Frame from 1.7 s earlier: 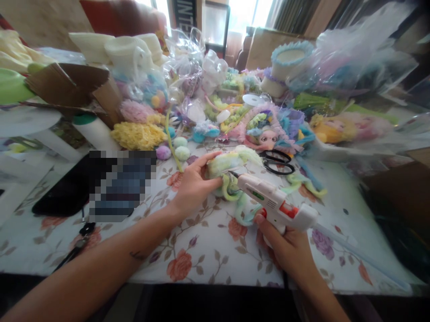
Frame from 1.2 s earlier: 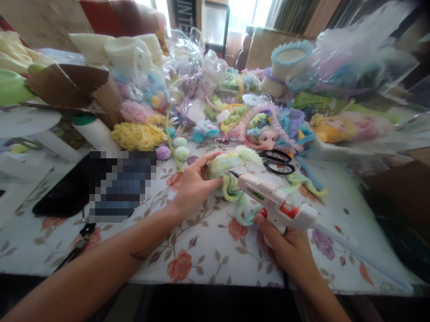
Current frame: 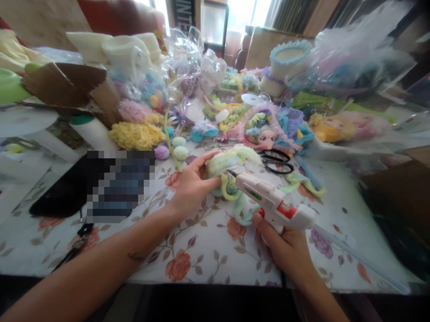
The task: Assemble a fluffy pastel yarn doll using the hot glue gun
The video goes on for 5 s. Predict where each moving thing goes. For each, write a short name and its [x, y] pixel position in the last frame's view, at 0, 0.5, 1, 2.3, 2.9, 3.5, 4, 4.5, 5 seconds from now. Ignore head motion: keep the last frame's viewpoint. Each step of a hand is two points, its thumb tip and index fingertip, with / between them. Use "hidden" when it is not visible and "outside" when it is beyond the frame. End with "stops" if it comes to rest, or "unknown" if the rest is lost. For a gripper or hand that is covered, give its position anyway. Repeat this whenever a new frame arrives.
white hot glue gun: [274, 201] [275, 201] [271, 202] [270, 204] [271, 202] [270, 203] [273, 201] [274, 197] [377, 185]
left hand: [227, 176]/[220, 151] [226, 176]/[220, 151] [226, 176]/[219, 151] [226, 177]/[220, 151] [226, 176]/[219, 151] [226, 176]/[219, 151] [226, 175]/[219, 151] [227, 171]/[217, 148] [227, 167]/[215, 145]
right hand: [255, 215]/[261, 235] [255, 215]/[261, 235] [254, 216]/[259, 236] [253, 216]/[257, 235] [253, 216]/[258, 235] [253, 216]/[256, 232] [254, 214]/[261, 237] [259, 211]/[253, 211] [353, 192]/[352, 203]

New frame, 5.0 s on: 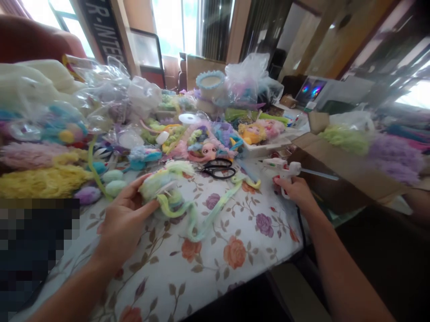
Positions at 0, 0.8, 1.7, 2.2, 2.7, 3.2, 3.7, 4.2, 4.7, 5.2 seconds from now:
white hot glue gun: [285, 169] [277, 171] stops
left hand: [165, 192]/[152, 172] [153, 199]/[144, 172] [157, 189]/[146, 172] [164, 194]/[150, 172] [166, 196]/[153, 173] stops
right hand: [274, 178]/[277, 186] [172, 204]/[180, 207] [176, 206]/[174, 199] [180, 202]/[172, 197] [166, 200]/[173, 199] [171, 198]/[170, 198] [172, 197]/[172, 198] [174, 197]/[175, 201] stops

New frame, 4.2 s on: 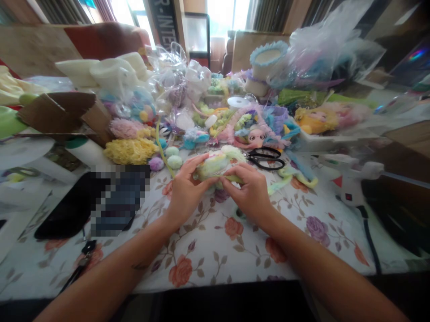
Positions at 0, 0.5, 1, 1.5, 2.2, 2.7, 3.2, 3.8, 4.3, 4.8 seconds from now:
pastel green yarn doll: [217, 165] [217, 165] [216, 165] [215, 166] [215, 167] [213, 166] [214, 166] [218, 168] [224, 174] [225, 175]
left hand: [219, 176]/[210, 154] [218, 177]/[209, 154] [217, 177]/[210, 155] [217, 176]/[211, 155] [217, 178]/[210, 156] [216, 176]/[209, 155] [217, 176]/[210, 156] [219, 179]/[212, 158] [223, 186]/[221, 165] [223, 182]/[222, 165]
right hand: [223, 177]/[224, 181] [223, 176]/[227, 180] [223, 177]/[227, 180] [223, 177]/[227, 180] [224, 176]/[228, 180] [222, 175]/[227, 178] [222, 175]/[228, 178] [224, 177]/[231, 181] [232, 185]/[238, 189] [231, 184]/[238, 188]

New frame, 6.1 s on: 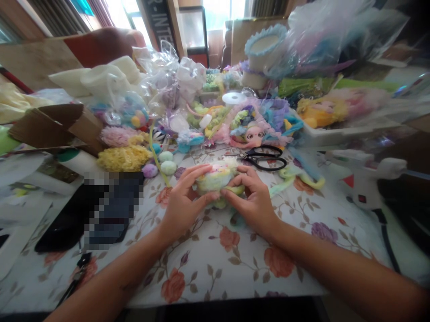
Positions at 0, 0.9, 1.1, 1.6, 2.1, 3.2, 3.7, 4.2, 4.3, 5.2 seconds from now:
left hand: [220, 193]/[213, 168] [216, 186]/[210, 168] [206, 178]/[210, 167] [214, 186]/[209, 168] [219, 194]/[212, 168] [222, 199]/[214, 168] [217, 190]/[213, 168] [218, 191]/[213, 168] [219, 196]/[214, 168] [202, 174]/[203, 181]
right hand: [224, 190]/[230, 193] [222, 189]/[228, 192] [221, 187]/[230, 190] [222, 188]/[231, 179] stops

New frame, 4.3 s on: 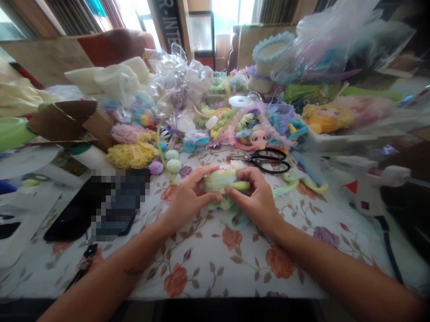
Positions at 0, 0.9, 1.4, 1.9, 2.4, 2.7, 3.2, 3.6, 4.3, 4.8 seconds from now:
left hand: [224, 195]/[219, 168] [208, 172]/[209, 180] [200, 170]/[197, 173] [181, 164]/[185, 174] [186, 217]/[182, 215] [209, 204]/[207, 207] [214, 193]/[198, 216] [225, 242]/[219, 258] [204, 196]/[214, 162] [211, 206]/[230, 173]
right hand: [229, 188]/[238, 181] [228, 187]/[236, 181] [226, 186]/[234, 179] [228, 185]/[235, 179] [229, 185]/[235, 179] [230, 185]/[235, 179] [230, 187]/[234, 180] [230, 186]/[234, 179] [231, 183]/[237, 172] [231, 182]/[228, 173]

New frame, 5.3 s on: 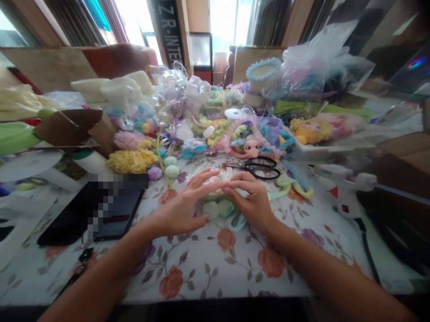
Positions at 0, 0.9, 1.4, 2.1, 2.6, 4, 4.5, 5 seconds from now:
black smartphone: [72, 212] [87, 198] [83, 205] [93, 208] [104, 204] [97, 210] stops
left hand: [208, 213]/[227, 184] [105, 195]/[83, 187] [93, 211]/[58, 193] [105, 215]/[73, 197] [128, 211]/[95, 185] [156, 200]/[165, 187] [195, 181]/[195, 167] [218, 198]/[218, 172]
right hand: [223, 187]/[220, 190] [255, 206]/[255, 210] [263, 197]/[261, 190] [256, 191]/[256, 191] [260, 190]/[259, 189] [262, 191]/[262, 190] [253, 178]/[251, 170] [243, 185]/[237, 177]

